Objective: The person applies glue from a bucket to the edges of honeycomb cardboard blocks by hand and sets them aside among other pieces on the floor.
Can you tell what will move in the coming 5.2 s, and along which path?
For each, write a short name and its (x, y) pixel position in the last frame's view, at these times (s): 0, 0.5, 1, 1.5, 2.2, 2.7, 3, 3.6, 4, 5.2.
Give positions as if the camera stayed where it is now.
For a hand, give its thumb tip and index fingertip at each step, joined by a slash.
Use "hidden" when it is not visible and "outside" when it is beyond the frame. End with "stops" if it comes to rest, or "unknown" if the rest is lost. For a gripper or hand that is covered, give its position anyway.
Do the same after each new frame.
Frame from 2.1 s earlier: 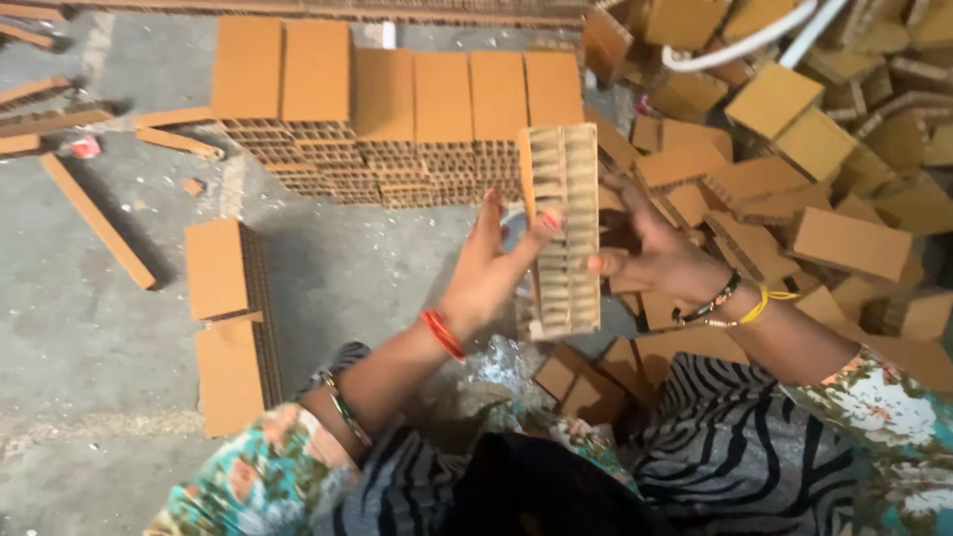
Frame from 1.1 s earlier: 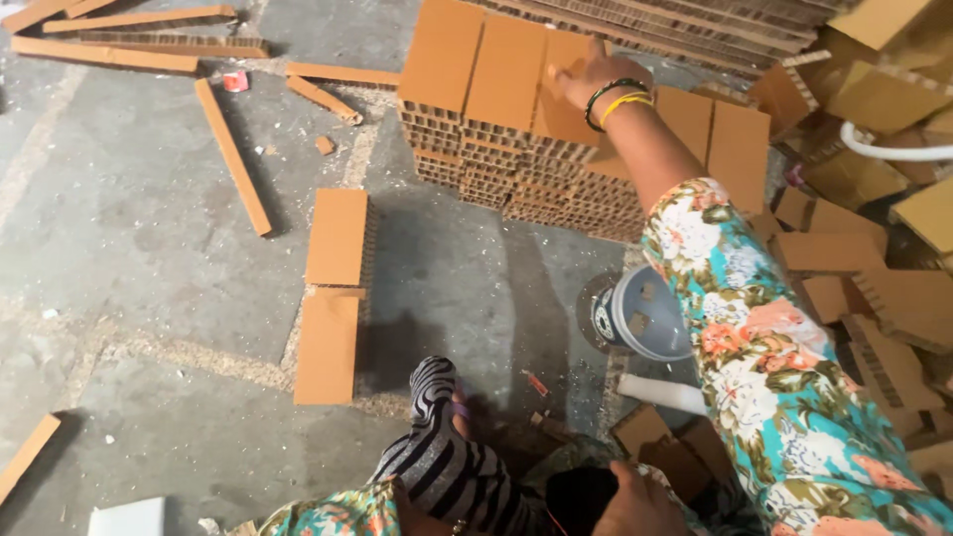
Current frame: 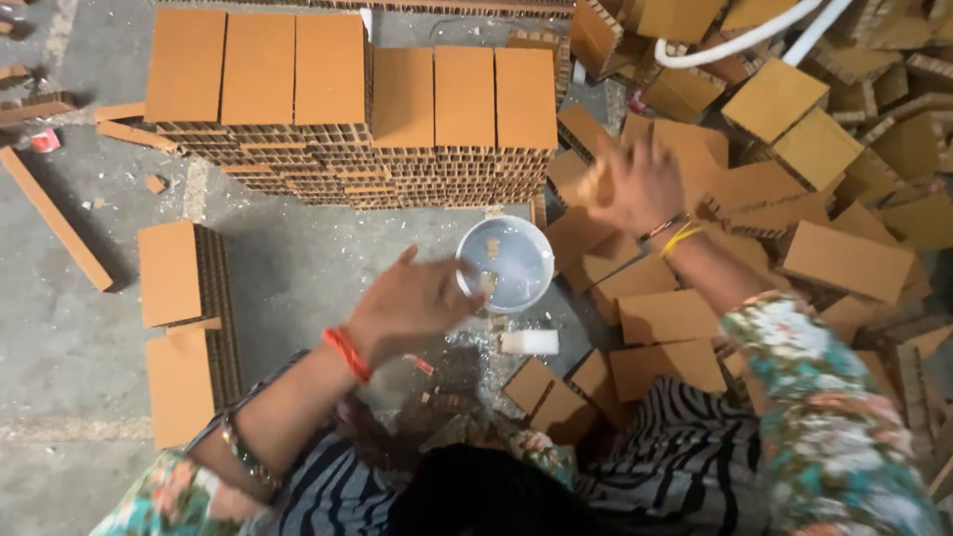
honeycomb cardboard block: (593, 182) (460, 225) (384, 226) (385, 217) (396, 182) (419, 191) (417, 190) (467, 230) stops
white foam glue applicator: (529, 342) (529, 342) (551, 324) (535, 337) (538, 243) (547, 231) (559, 239) (619, 147) (650, 154) (614, 299)
left hand: (483, 297)/(471, 272) (449, 233)/(478, 231) (349, 183)/(392, 182) (352, 170)/(409, 177) (301, 169)/(429, 155) (347, 175)/(450, 178) (345, 172)/(450, 178) (433, 209)/(494, 229) (433, 205)/(500, 234) (435, 210)/(492, 222)
right hand: (590, 209)/(603, 139) (524, 362)/(512, 311) (578, 331)/(549, 329) (542, 348)/(521, 328) (542, 265)/(542, 237) (558, 261)/(563, 210) (581, 262)/(590, 229) (532, 216)/(539, 168) (537, 180)/(547, 151) (525, 289)/(524, 265)

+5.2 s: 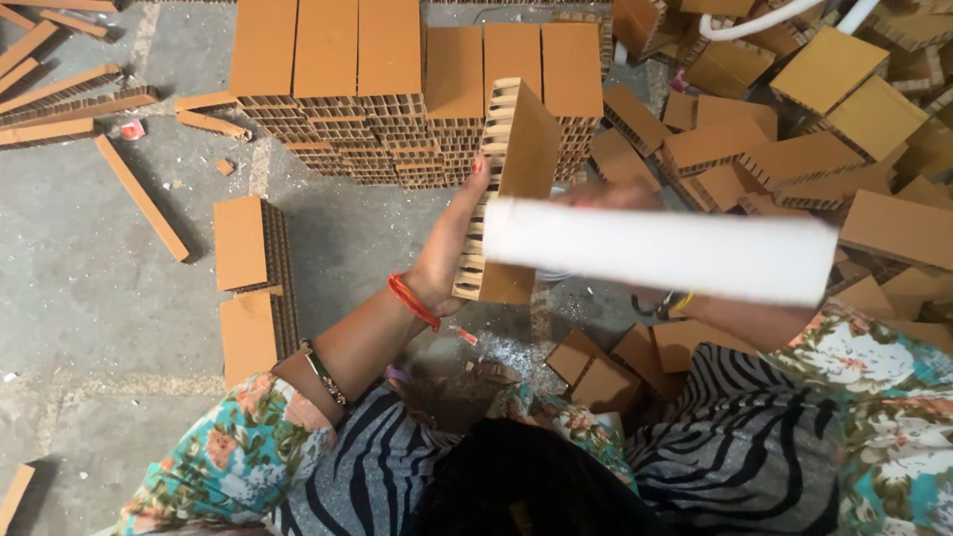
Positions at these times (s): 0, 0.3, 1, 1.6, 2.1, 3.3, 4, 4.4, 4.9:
honeycomb cardboard block: (511, 186) (511, 189) (529, 217) (488, 173) (530, 239) (499, 177) (483, 174) (496, 171) (525, 201)
honeycomb cardboard block: (705, 282) (705, 282) (705, 282) (705, 282) (705, 282) (705, 282) (713, 257) (577, 160) (511, 208)
white foam glue applicator: (658, 249) (665, 336) (785, 162) (764, 269) (795, 168) (606, 279) (594, 296) stops
left hand: (478, 164)/(533, 180) (477, 162)/(532, 183) (498, 174)/(541, 193) (438, 138)/(512, 156) (507, 201)/(540, 211) (455, 146)/(509, 167) (447, 149)/(498, 171) (483, 153)/(509, 135) (510, 189)/(525, 144)
right hand: (567, 243)/(565, 219) (581, 315)/(567, 304) (629, 172)/(639, 125) (616, 288)/(585, 258) (624, 170)/(643, 130) (612, 303)/(606, 267) (713, 264)/(711, 246) (595, 243)/(587, 156) (572, 267)/(604, 157)

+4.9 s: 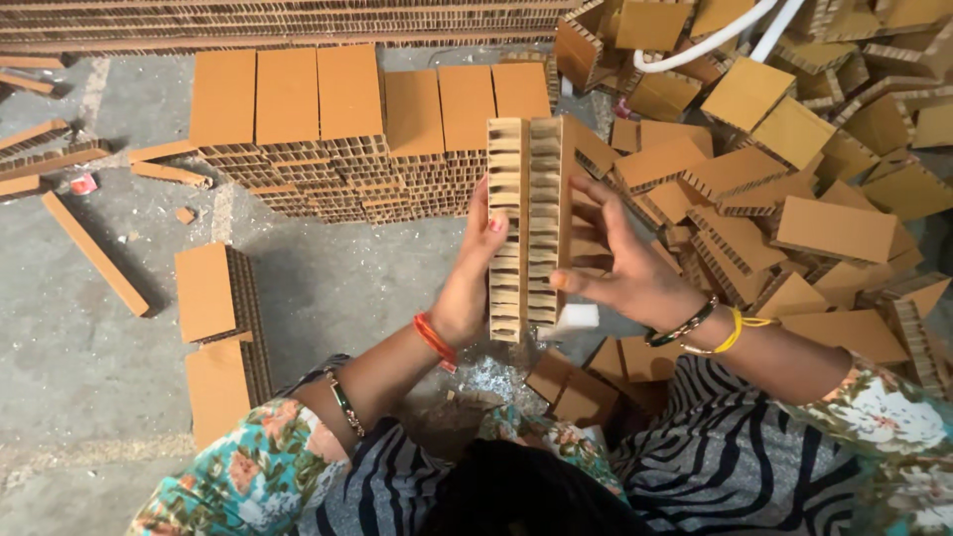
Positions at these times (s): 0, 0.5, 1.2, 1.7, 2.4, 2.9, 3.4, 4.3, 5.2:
honeycomb cardboard block: (508, 226) (523, 244) (531, 243) (528, 241) (521, 232) (514, 217) (437, 110) (424, 97) (417, 86)
honeycomb cardboard block: (546, 220) (578, 233) (578, 226) (568, 223) (547, 218) (535, 203) (451, 95) (418, 82) (419, 75)
honeycomb cardboard block: (635, 263) (635, 263) (635, 263) (635, 263) (635, 263) (635, 263) (635, 263) (635, 263) (654, 256)
left hand: (495, 217)/(502, 175) (531, 256)/(493, 178) (545, 261)/(501, 178) (545, 268)/(498, 177) (547, 262)/(495, 172) (541, 250)/(490, 158) (559, 403)/(560, 321) (527, 420)/(551, 393) (528, 289)/(539, 258)
right hand: (558, 283)/(574, 182) (557, 310)/(562, 204) (568, 310)/(566, 210) (564, 312)/(563, 217) (565, 303)/(561, 209) (563, 290)/(556, 200) (449, 118)/(471, 69) (477, 117)/(482, 99) (606, 289)/(600, 270)

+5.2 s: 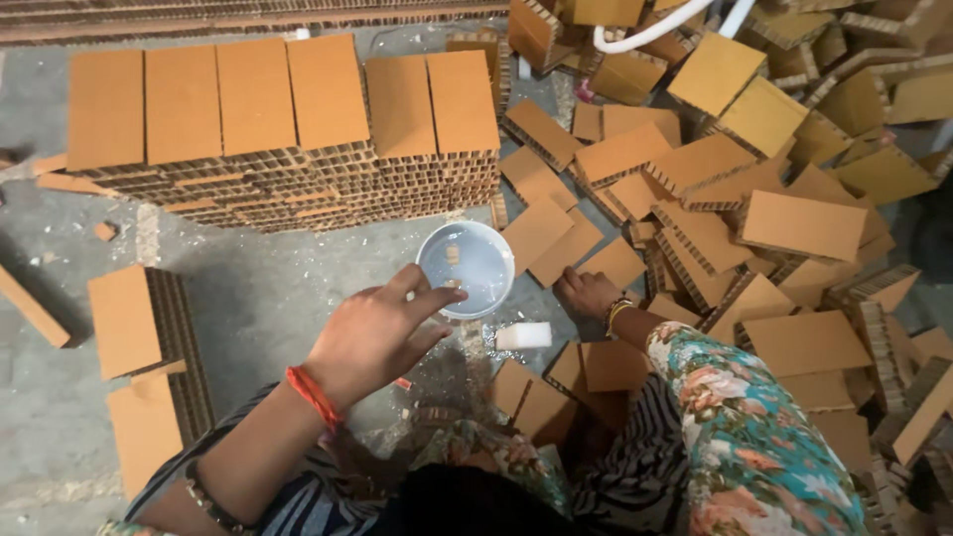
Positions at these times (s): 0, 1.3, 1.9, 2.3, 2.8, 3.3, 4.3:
white foam glue applicator: (523, 337) (517, 328) (483, 280) (496, 245) (488, 232) (513, 252) (553, 233)
honeycomb cardboard block: (610, 266) (256, 267) (275, 264) (326, 260) (334, 259) (325, 264) (388, 326)
left hand: (444, 335)/(457, 300) (323, 243)/(305, 205) (317, 236)/(355, 202) (351, 235)/(349, 201) (349, 236)/(365, 204) (347, 238)/(347, 205) (386, 262)/(446, 293)
right hand: (564, 298)/(559, 278) (536, 338)/(505, 330) (492, 295)/(489, 266) (499, 262)/(507, 226) (497, 263)/(494, 220) (537, 270)/(539, 242) (468, 281)/(477, 244)

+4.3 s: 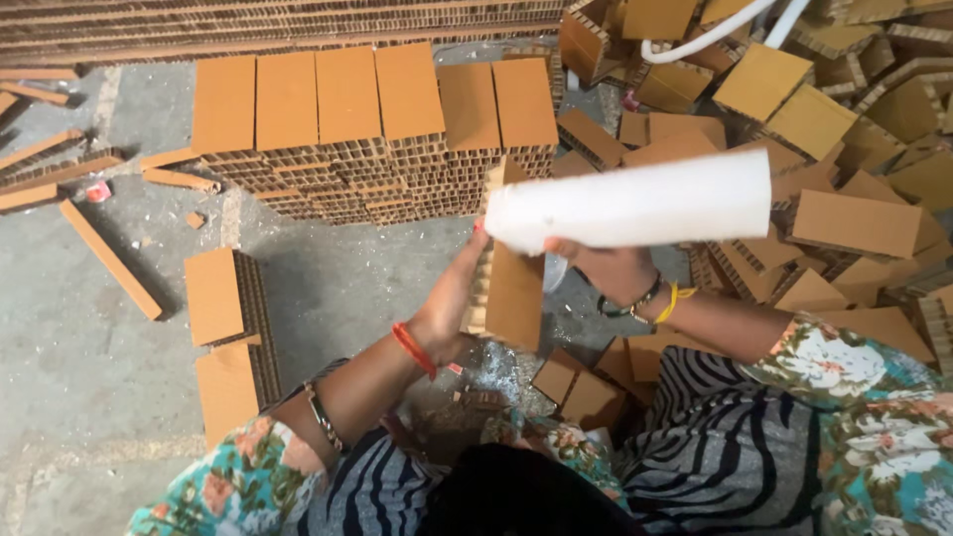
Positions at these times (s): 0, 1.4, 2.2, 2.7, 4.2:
white foam glue applicator: (630, 204) (677, 171) (657, 178) (613, 250) (599, 270)
honeycomb cardboard block: (506, 261) (523, 272) (505, 244) (490, 240) (464, 203)
left hand: (480, 225)/(528, 258) (491, 232)/(533, 258) (472, 210)/(515, 227) (457, 209)/(495, 222) (430, 182)/(470, 192)
right hand: (552, 245)/(559, 213) (591, 200)/(602, 173) (578, 213)/(590, 189) (558, 308)/(552, 258) (594, 362)/(568, 320)

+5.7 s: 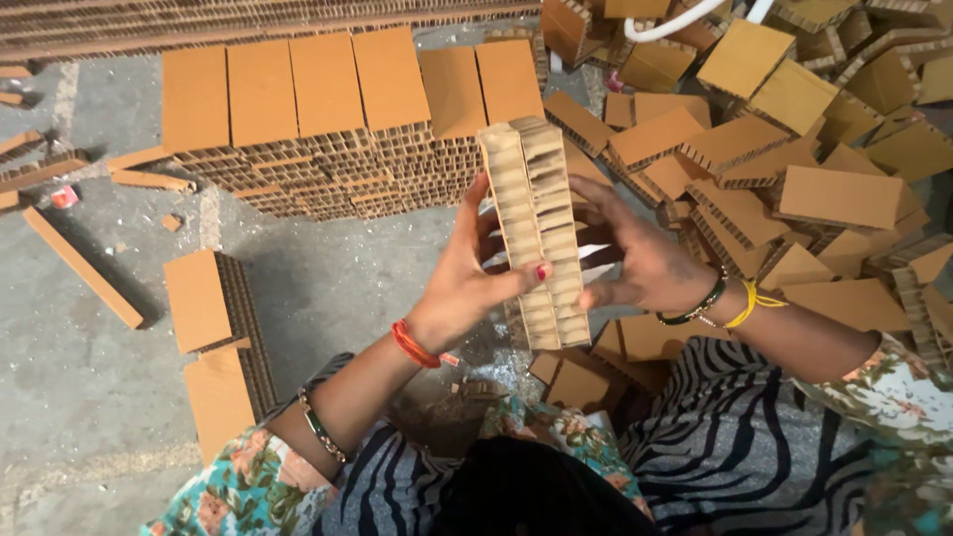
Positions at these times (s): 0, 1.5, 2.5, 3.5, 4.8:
honeycomb cardboard block: (517, 238) (510, 229) (454, 68) (453, 83) (453, 83)
honeycomb cardboard block: (557, 232) (551, 223) (450, 51) (451, 72) (451, 72)
honeycomb cardboard block: hidden hidden hidden (577, 219) (542, 188)
left hand: (542, 270)/(486, 173) (548, 272)/(486, 166) (531, 427)/(550, 402) (531, 396)/(542, 334) (554, 287)/(483, 174)
right hand: (582, 305)/(563, 180) (582, 282)/(555, 170) (438, 79)/(472, 57) (594, 239)/(585, 226) (556, 259)/(524, 211)

